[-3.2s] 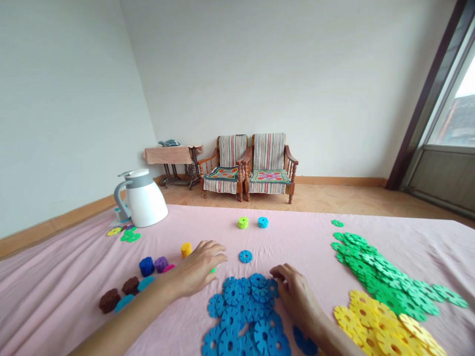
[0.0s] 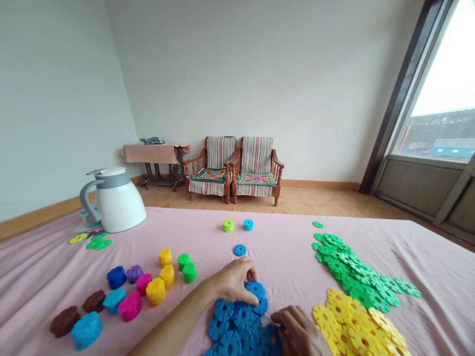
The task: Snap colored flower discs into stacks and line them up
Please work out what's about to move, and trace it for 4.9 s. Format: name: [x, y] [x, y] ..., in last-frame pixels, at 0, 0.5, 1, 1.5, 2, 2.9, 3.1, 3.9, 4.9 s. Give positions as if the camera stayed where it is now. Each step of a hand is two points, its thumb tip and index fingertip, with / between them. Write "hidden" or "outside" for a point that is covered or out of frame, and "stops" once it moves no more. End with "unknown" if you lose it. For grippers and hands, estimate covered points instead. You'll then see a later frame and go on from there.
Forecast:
blue flower disc: [248, 278] [238, 247] [239, 247] [240, 248] [240, 248] hidden hidden hidden hidden
blue flower disc: [255, 292] [255, 292] [255, 292] [256, 292] [257, 292] [247, 256] [239, 242] [240, 246] [240, 248]
left hand: [256, 307]/[256, 283] [241, 253]/[240, 243] [243, 256]/[242, 245] [259, 309]/[262, 284] [259, 305]/[263, 287] [247, 265]/[246, 254] [241, 249]/[239, 240] [239, 253]/[241, 243] [232, 263]/[239, 258]

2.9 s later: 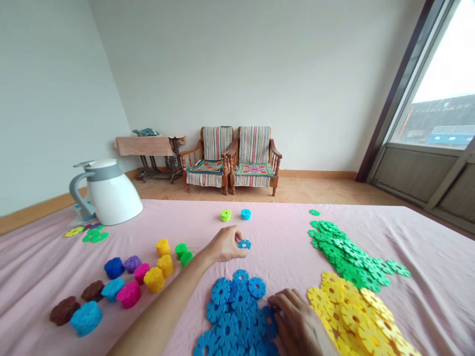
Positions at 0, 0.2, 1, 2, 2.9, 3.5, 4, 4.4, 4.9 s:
blue flower disc: [244, 244] [236, 232] [237, 235] [237, 237] [237, 237] [237, 237] hidden hidden hidden
blue flower disc: [257, 288] [257, 288] [257, 288] [257, 288] [257, 288] [255, 265] [238, 235] stops
left hand: [244, 253]/[243, 242] [238, 238]/[236, 229] [237, 241]/[238, 233] [229, 251]/[236, 246] [227, 252]/[233, 248] stops
right hand: [281, 317]/[267, 310] [280, 317]/[266, 308] [280, 316]/[266, 308] [250, 234]/[243, 231] [256, 249]/[248, 246] [259, 275]/[252, 263] [238, 241]/[240, 233] [238, 242]/[239, 233] [253, 281]/[235, 274]

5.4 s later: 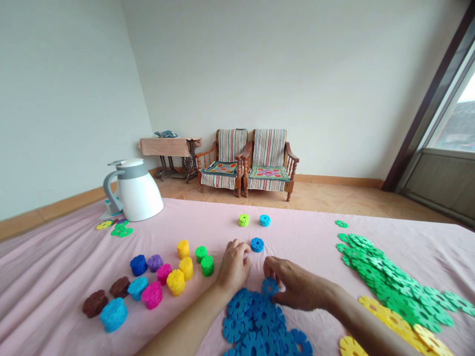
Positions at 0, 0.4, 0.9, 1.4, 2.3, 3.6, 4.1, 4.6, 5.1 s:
blue flower disc: [270, 288] [277, 263] [277, 266] [277, 264] [262, 241] [257, 242] [257, 242] hidden hidden
blue flower disc: hidden hidden hidden hidden hidden [260, 304] [259, 298] [260, 241] [257, 241]
right hand: [280, 297]/[268, 284] [288, 264]/[275, 260] [285, 275]/[274, 265] [280, 272]/[274, 261] [261, 248]/[262, 237] [266, 322]/[254, 294] [258, 308]/[253, 288] [259, 245]/[261, 239] [256, 245]/[259, 240]

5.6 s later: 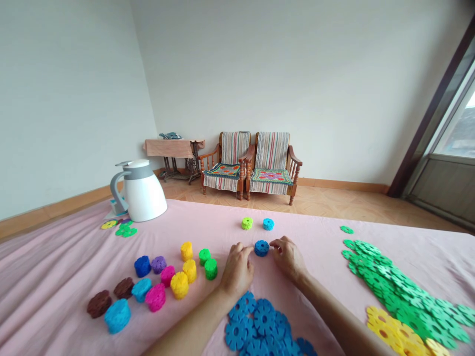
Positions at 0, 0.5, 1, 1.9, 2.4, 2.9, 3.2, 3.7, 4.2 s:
blue flower disc: hidden hidden hidden [239, 310] [239, 309] [238, 309] [255, 255] [262, 242] [261, 243]
left hand: [247, 264]/[257, 251] [247, 264]/[258, 247] [246, 263]/[257, 252] [232, 322]/[251, 308] [234, 323]/[241, 304] [235, 318]/[240, 301] [254, 264]/[259, 253] [263, 247]/[264, 240] [262, 249]/[264, 239]
right hand: [277, 249]/[269, 246] [274, 250]/[268, 249] [284, 253]/[276, 249] [296, 260]/[287, 256] [297, 260]/[289, 261] stops

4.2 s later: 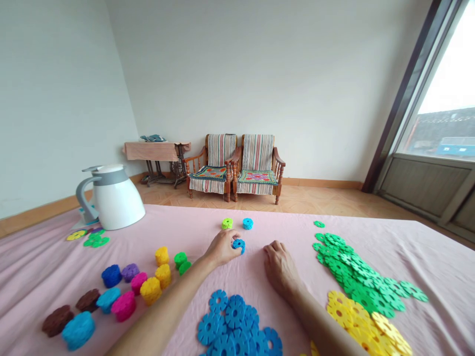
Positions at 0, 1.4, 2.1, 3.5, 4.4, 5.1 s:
blue flower disc: [235, 316] [232, 310] [234, 247] stops
left hand: [239, 249]/[241, 240] [234, 334]/[245, 300] [234, 255]/[241, 242] [241, 257]/[248, 229] [234, 256]/[236, 231] [226, 267]/[231, 238]
right hand: [271, 258]/[264, 258] [270, 257]/[264, 258] [270, 257]/[264, 258] [270, 256]/[264, 258] [273, 254]/[264, 252] [259, 255]/[248, 256]

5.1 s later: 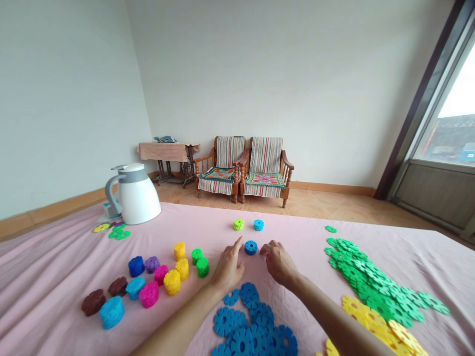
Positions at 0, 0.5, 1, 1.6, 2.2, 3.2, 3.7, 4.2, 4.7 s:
blue flower disc: [249, 292] [249, 292] [249, 292] [248, 292] [262, 270] [259, 250] [251, 245] stops
left hand: [239, 265]/[244, 237] [240, 265]/[245, 236] [239, 265]/[243, 237] [236, 262]/[241, 240] [243, 257]/[245, 263] [237, 261]/[243, 240] stops
right hand: [272, 255]/[261, 255] [268, 254]/[259, 256] [266, 263]/[259, 263] [255, 304]/[247, 288] [269, 267]/[263, 263] [255, 254]/[259, 251] [250, 248]/[254, 244] [254, 255]/[254, 236] [255, 256]/[253, 238]

